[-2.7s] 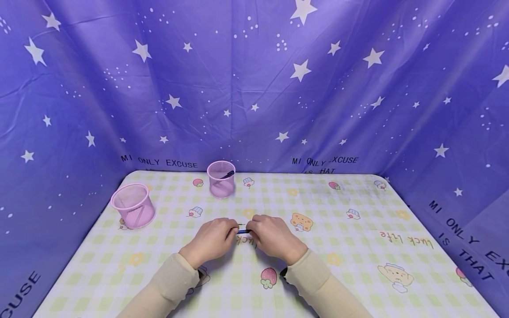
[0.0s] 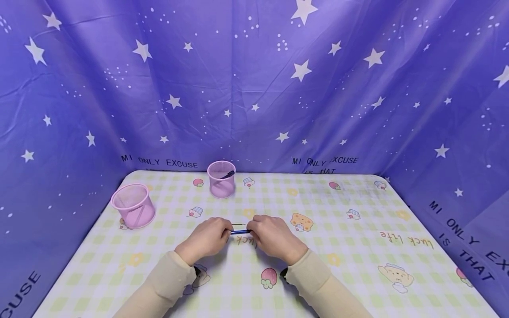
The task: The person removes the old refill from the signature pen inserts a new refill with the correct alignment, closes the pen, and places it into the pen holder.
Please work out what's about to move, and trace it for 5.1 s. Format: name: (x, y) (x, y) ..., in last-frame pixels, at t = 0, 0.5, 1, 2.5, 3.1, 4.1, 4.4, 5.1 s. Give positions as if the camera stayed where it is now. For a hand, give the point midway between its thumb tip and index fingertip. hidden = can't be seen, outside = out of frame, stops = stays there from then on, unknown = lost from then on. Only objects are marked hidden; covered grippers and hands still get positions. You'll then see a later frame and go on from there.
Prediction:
left hand: (237, 235) (238, 234) (237, 231) (232, 227) (230, 224) (235, 225) (238, 226) (242, 227)

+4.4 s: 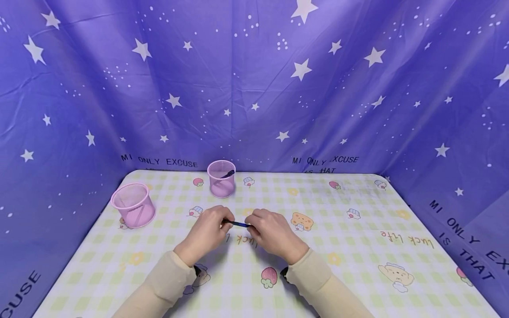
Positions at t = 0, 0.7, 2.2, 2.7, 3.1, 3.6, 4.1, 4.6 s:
left hand: (238, 225) (242, 226) (244, 227) (244, 226) (242, 223) (236, 217) (232, 206) (228, 198)

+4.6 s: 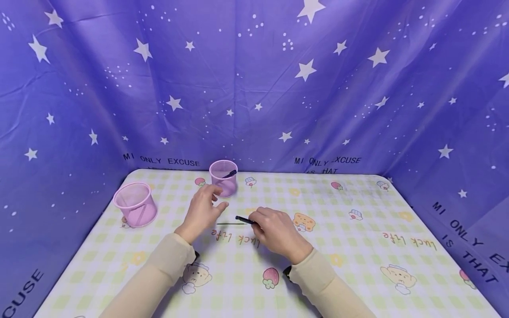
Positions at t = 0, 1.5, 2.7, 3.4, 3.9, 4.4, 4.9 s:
blue and black signature pen: (254, 222) (256, 218) (258, 215) (258, 211) (257, 209) stops
left hand: (231, 198) (225, 186) (226, 179) stops
right hand: (259, 224) (261, 220) (261, 215) (261, 212) (260, 210) stops

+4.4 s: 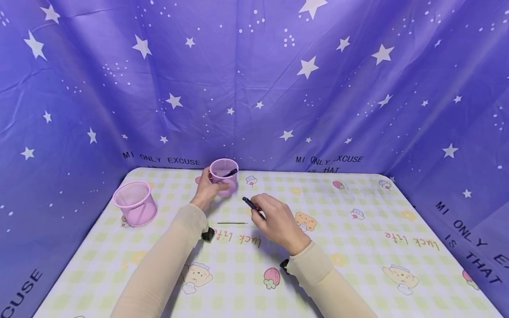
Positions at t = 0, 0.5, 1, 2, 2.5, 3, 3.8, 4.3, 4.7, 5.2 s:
blue and black signature pen: (255, 208) (255, 207) (252, 204) (250, 186) (245, 177) (239, 172) (236, 168) (233, 171) stops
right hand: (259, 209) (258, 208) (257, 206) (256, 189) (250, 180) (246, 173) (244, 168) (241, 170) stops

